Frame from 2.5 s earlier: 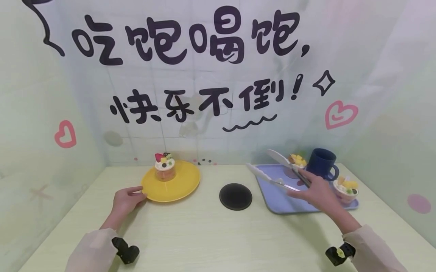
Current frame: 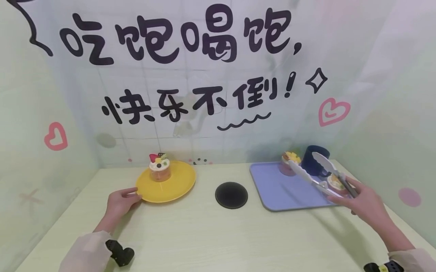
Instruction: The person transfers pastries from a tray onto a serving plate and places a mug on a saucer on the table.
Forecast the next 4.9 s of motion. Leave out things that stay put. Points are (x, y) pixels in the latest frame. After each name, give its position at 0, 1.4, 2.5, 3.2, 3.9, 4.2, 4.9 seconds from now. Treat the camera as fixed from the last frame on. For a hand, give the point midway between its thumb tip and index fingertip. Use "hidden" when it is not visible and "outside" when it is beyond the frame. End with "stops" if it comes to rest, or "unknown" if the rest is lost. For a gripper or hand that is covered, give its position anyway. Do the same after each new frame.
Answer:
metal tongs with white tips: (326, 178) (354, 187) (359, 198) (357, 204) stops
right hand: (331, 186) (357, 193) (364, 205) (362, 211) stops

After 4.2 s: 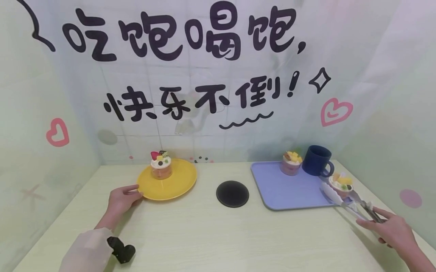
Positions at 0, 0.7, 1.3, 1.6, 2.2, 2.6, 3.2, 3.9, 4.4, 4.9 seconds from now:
metal tongs with white tips: (358, 205) (358, 205) (358, 203) (355, 199) (346, 195) (340, 193) (331, 191) (322, 189) (317, 187) (313, 185)
cream cupcake with orange and yellow fruit: (341, 187) (340, 186) (341, 184) (337, 181) (327, 175) (322, 173) (313, 173) (305, 171) (300, 168) (295, 166)
right hand: (361, 213) (361, 212) (363, 209) (360, 207) (350, 202) (344, 200) (335, 198) (327, 195) (320, 191) (315, 189)

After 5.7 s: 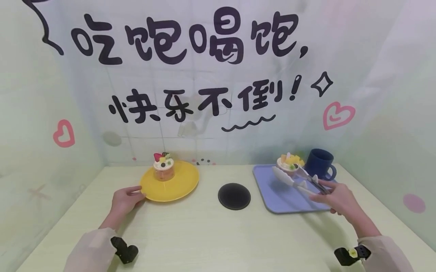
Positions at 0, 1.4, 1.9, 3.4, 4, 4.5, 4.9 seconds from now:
metal tongs with white tips: (306, 184) (284, 176) (274, 176) (247, 176) (236, 176) (228, 175) (223, 176)
cream cupcake with orange and yellow fruit: (288, 166) (267, 160) (258, 160) (230, 162) (220, 163) (213, 163) (208, 165)
right hand: (308, 188) (286, 180) (276, 180) (249, 180) (240, 180) (233, 178) (227, 179)

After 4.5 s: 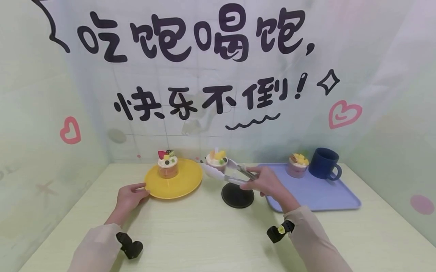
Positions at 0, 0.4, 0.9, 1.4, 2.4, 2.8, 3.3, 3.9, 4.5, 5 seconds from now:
metal tongs with white tips: (232, 173) (227, 175) (216, 174) (207, 175) (185, 183) (183, 184) (180, 186) (180, 185) (181, 186) (183, 187)
cream cupcake with orange and yellow fruit: (217, 162) (211, 163) (201, 164) (190, 166) (169, 176) (167, 178) (164, 180) (164, 179) stops
right hand: (237, 177) (231, 177) (221, 177) (211, 177) (189, 185) (186, 186) (183, 188) (182, 188) (184, 188) (188, 189)

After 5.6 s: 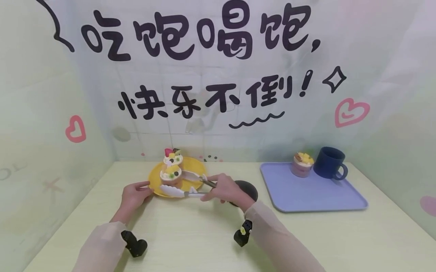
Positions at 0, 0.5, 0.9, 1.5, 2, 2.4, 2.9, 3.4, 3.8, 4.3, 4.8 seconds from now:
metal tongs with white tips: (191, 187) (196, 187) (197, 186) (205, 186) (214, 185) (221, 183) (228, 182) (236, 181) (240, 181) (250, 180) (262, 179)
right hand: (197, 188) (202, 187) (204, 187) (212, 187) (219, 186) (227, 185) (234, 184) (240, 184) (245, 184) (253, 184) (266, 183)

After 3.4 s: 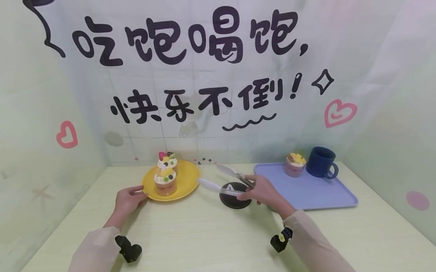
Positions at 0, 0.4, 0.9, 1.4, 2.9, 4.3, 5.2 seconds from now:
metal tongs with white tips: (230, 183) (234, 183) (244, 181) (255, 179) (287, 173) (309, 166) (310, 169)
right hand: (234, 186) (239, 186) (247, 185) (259, 184) (291, 179) (312, 172) (313, 177)

